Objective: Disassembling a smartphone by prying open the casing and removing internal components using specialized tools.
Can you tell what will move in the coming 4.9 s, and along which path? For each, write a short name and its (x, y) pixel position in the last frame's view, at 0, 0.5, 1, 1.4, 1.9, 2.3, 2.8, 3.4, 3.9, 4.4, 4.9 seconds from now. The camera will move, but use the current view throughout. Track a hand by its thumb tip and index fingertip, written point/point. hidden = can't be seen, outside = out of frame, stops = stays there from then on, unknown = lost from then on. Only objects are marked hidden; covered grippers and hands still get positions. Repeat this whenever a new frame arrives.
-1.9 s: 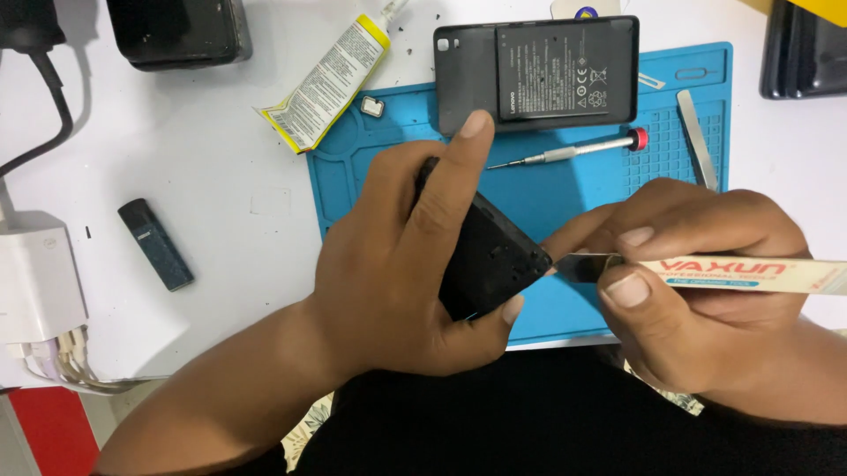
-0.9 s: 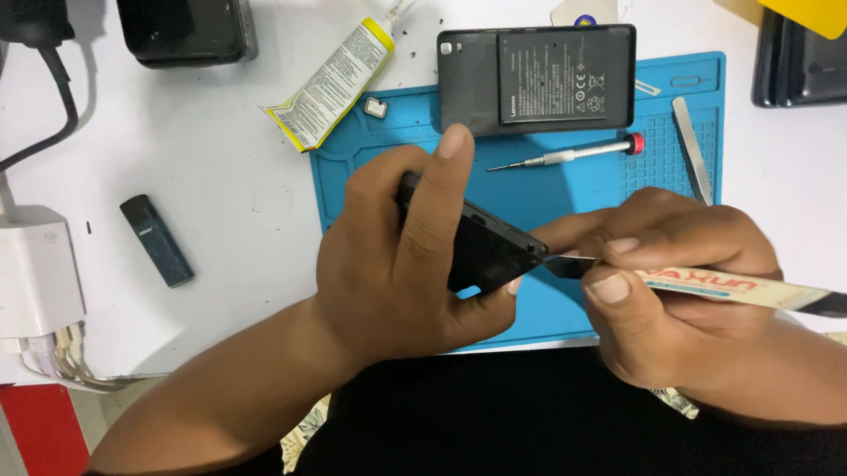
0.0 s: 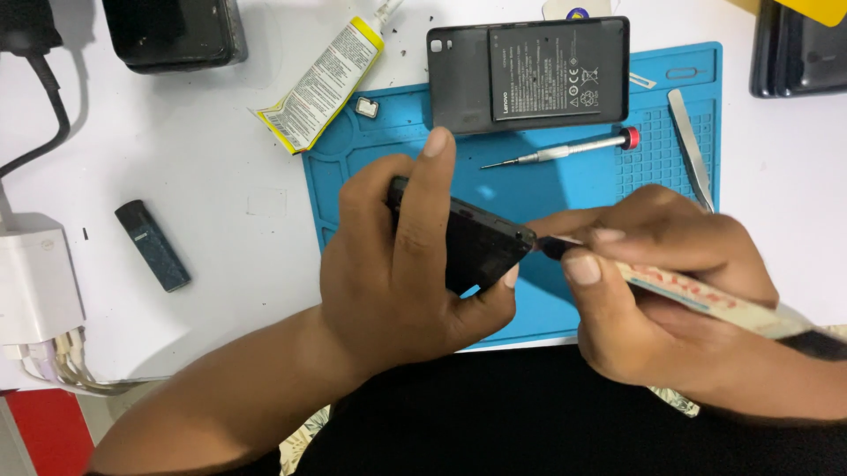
black smartphone body: (468, 242) (480, 249) (480, 248) (471, 244) (467, 245) (469, 247) (472, 256) (475, 258) (476, 255) (477, 245) (471, 263)
black plastic phone midframe: (472, 249) (483, 252) (482, 251) (474, 248) (470, 251) (472, 252) (474, 263) (477, 265) (478, 261) (480, 250) (474, 269)
Yaxun metal pry tool: (697, 294) (708, 263) (700, 282) (684, 246) (675, 324) (674, 309) (713, 298) (704, 307) (698, 311) (705, 324) (704, 336)
left hand: (506, 249)/(438, 149) (521, 295)/(496, 141) (523, 280)/(464, 132) (518, 272)/(443, 138) (521, 278)/(443, 141) (519, 275)/(445, 144) (522, 275)/(447, 171) (526, 281)/(451, 177) (538, 286)/(447, 170) (530, 264)/(448, 161) (512, 277)/(446, 205)
right hand: (575, 256)/(572, 235) (592, 243)/(617, 222) (575, 250)/(583, 232) (574, 249)/(602, 225) (588, 297)/(568, 258) (593, 282)/(577, 249) (609, 286)/(621, 259) (596, 290)/(610, 267) (580, 275)/(592, 240) (582, 261)/(596, 223) (609, 322)/(612, 282)

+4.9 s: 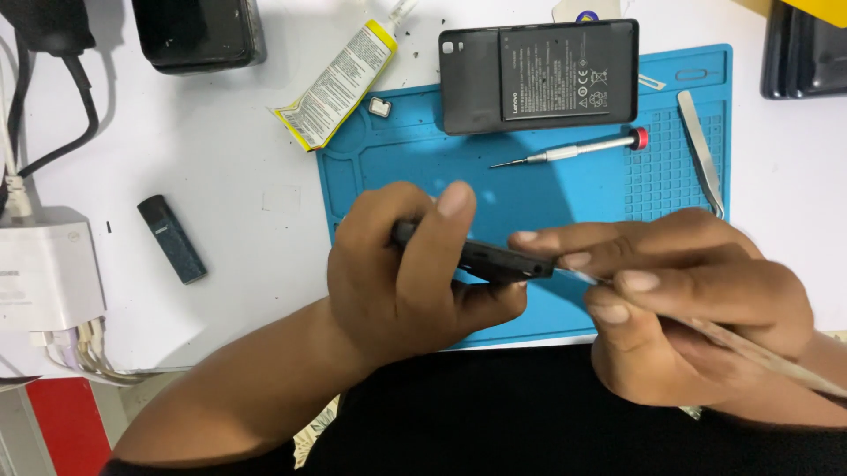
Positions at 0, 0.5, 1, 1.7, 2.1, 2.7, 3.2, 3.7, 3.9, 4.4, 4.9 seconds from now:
black smartphone body: (479, 259) (474, 290) (480, 303) (482, 255) (472, 213) (490, 261) (472, 260) (476, 256) (473, 255) (467, 267) (466, 265)
black plastic phone midframe: (482, 264) (476, 294) (479, 307) (483, 261) (475, 213) (491, 246) (475, 247) (482, 247) (480, 246) (484, 249) (489, 247)
Yaxun metal pry tool: (708, 331) (723, 323) (703, 275) (712, 261) (592, 207) (625, 173) (623, 171) (598, 172) stops
left hand: (519, 274)/(455, 201) (517, 321)/(454, 239) (516, 333)/(474, 247) (520, 278)/(452, 170) (524, 260)/(411, 109) (407, 156)/(514, 124) (387, 164)/(523, 146) (388, 174)/(520, 151) (383, 177)/(520, 151) (386, 182)/(527, 156) (392, 184)/(536, 169)
right hand: (615, 318)/(616, 277) (619, 337)/(627, 303) (605, 318)/(602, 289) (626, 278)/(623, 251) (533, 222)/(521, 185) (533, 186)/(541, 140) (558, 181)/(544, 161) (539, 207)/(544, 170) (532, 201)/(545, 183) (530, 204)/(554, 190) (539, 206)/(550, 195)

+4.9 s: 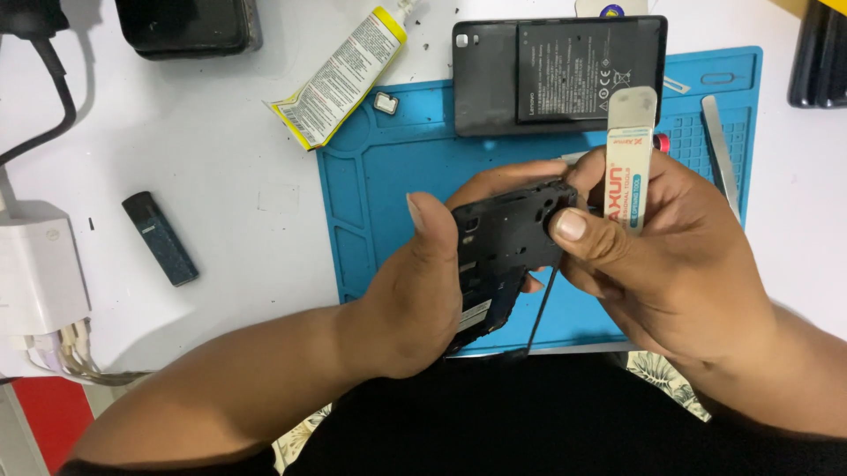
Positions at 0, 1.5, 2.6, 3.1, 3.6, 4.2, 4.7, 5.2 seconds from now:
black smartphone body: (484, 284) (464, 250) (470, 272) (484, 282) (465, 300) stops
black plastic phone midframe: (508, 264) (661, 276) (736, 286) (712, 283) (628, 315) (603, 255) (543, 245) (548, 249)
Yaxun metal pry tool: (627, 182) (626, 149) (708, 106) (692, 108) (552, 182) (655, 186) (667, 207) (676, 222)
left hand: (412, 203)/(559, 179) (477, 174)/(520, 185) (495, 230)/(459, 181) (501, 241)/(444, 212) (554, 272)/(560, 214) (490, 233)/(470, 238) (487, 240)/(501, 230) (489, 243)/(507, 233)
right hand: (564, 222)/(574, 209) (651, 217)/(593, 177) (696, 160)/(686, 158) (680, 164)/(671, 158) (568, 229)/(548, 217) (687, 180)/(579, 204) (585, 233)/(572, 214) (586, 237)/(577, 222)

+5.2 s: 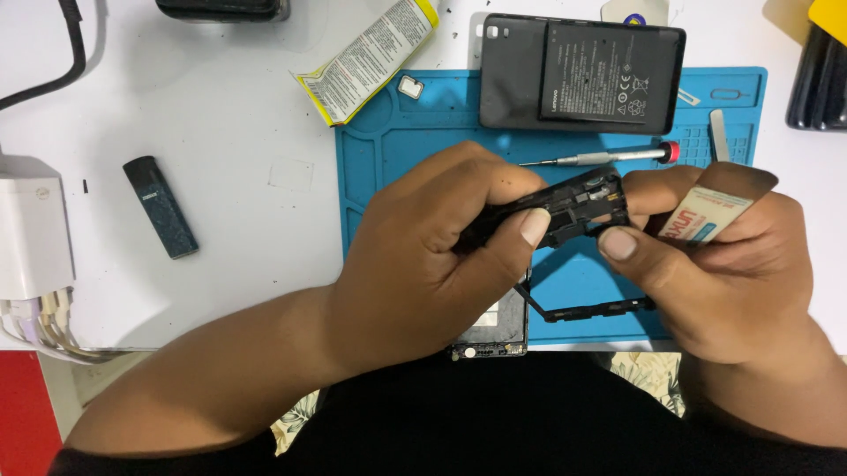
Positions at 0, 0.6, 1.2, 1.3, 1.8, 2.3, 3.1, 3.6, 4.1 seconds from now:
black plastic phone midframe: (576, 235) (572, 237) (568, 235) (567, 238) (609, 257) (611, 247) (592, 247) (612, 226) (649, 229)
Yaxun metal pry tool: (697, 218) (691, 232) (685, 228) (680, 232) (756, 309) (714, 387) (681, 365) (688, 290) hidden
left hand: (533, 219)/(543, 214) (530, 212)/(540, 215) (532, 210)/(547, 208) (525, 208)/(542, 212) (546, 228)/(560, 213) (554, 308)/(556, 333) (552, 326)/(556, 319) (569, 304)/(546, 310) (494, 200)/(491, 201)
right hand: (607, 230)/(598, 214) (604, 241)/(599, 226) (599, 233)/(600, 225) (595, 236)/(591, 229) (625, 302)/(613, 258) (628, 349)/(614, 289) (608, 327)/(585, 303) (667, 332)/(649, 288) unknown

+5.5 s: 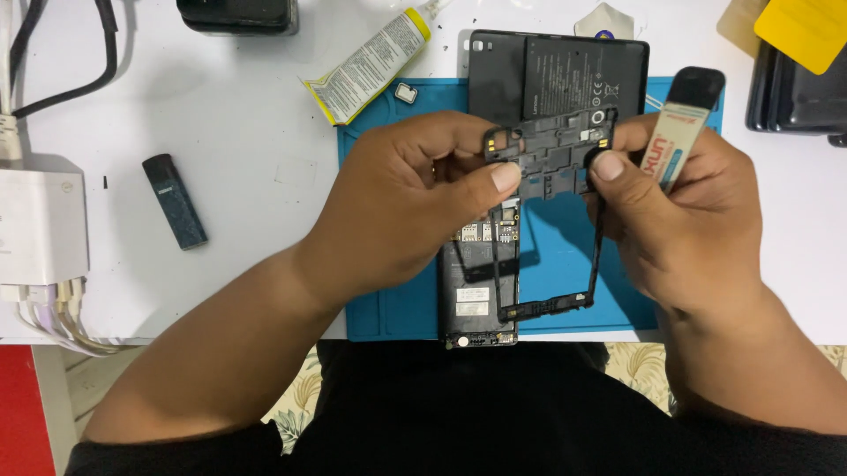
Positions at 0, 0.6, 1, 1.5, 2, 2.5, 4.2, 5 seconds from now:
black plastic phone midframe: (548, 198) (544, 190) (547, 190) (618, 218) (572, 251) (560, 258) stops
Yaxun metal pry tool: (672, 143) (682, 137) (676, 143) (748, 163) (647, 204) (764, 178) (720, 199) (720, 199)
curved metal tweezers: (693, 166) (693, 166) (693, 166) (693, 166) (693, 166) (693, 166) (744, 213) (610, 178)
left hand: (509, 175)/(519, 166) (500, 162)/(464, 191) (506, 165)/(488, 184) (492, 143)/(473, 165) (500, 209)/(489, 180) (408, 137)/(464, 107) (458, 253)/(441, 196) (508, 212)/(497, 214)
right hand: (606, 158)/(610, 148) (648, 139)/(619, 119) (608, 148)/(618, 146) (684, 168)/(687, 135) (614, 214)/(618, 176) (754, 178)/(760, 160) (767, 209)/(738, 192) (559, 193)/(575, 177)

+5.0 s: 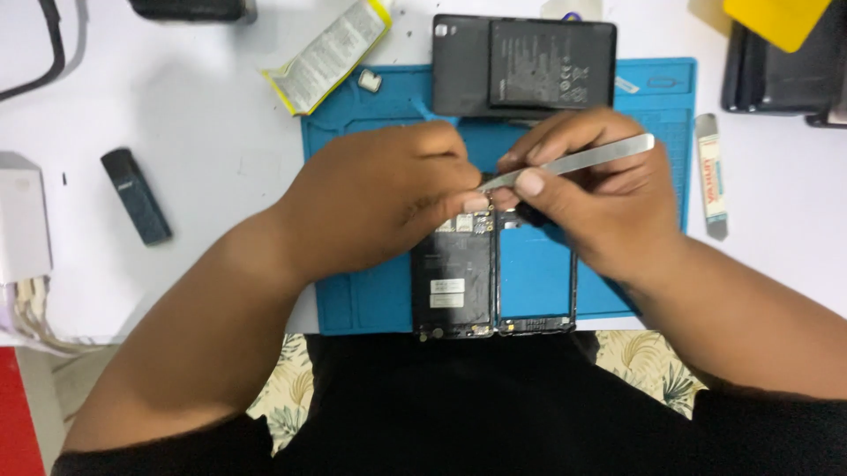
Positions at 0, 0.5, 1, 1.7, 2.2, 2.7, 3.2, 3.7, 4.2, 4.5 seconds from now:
curved metal tweezers: (569, 163) (513, 185) (523, 175) (491, 207) (487, 199) (485, 200) (481, 198) (479, 199) (494, 190) (514, 166)
left hand: (474, 202)/(465, 204) (475, 191)/(468, 195) (416, 170)/(407, 181) (413, 184)/(409, 187) (395, 182)/(395, 189) (386, 175)/(394, 189) (394, 178)/(391, 190) (397, 178)/(393, 190) (428, 189)/(417, 192) (403, 176)/(420, 176)
right hand: (522, 180)/(537, 162) (512, 197)/(502, 176) (533, 193)/(521, 170) (504, 224)/(491, 202) (499, 218)/(488, 190) (500, 210)/(488, 186) (500, 212)/(485, 187) (499, 208)/(485, 185) (509, 204)/(507, 181) (527, 180)/(527, 155)

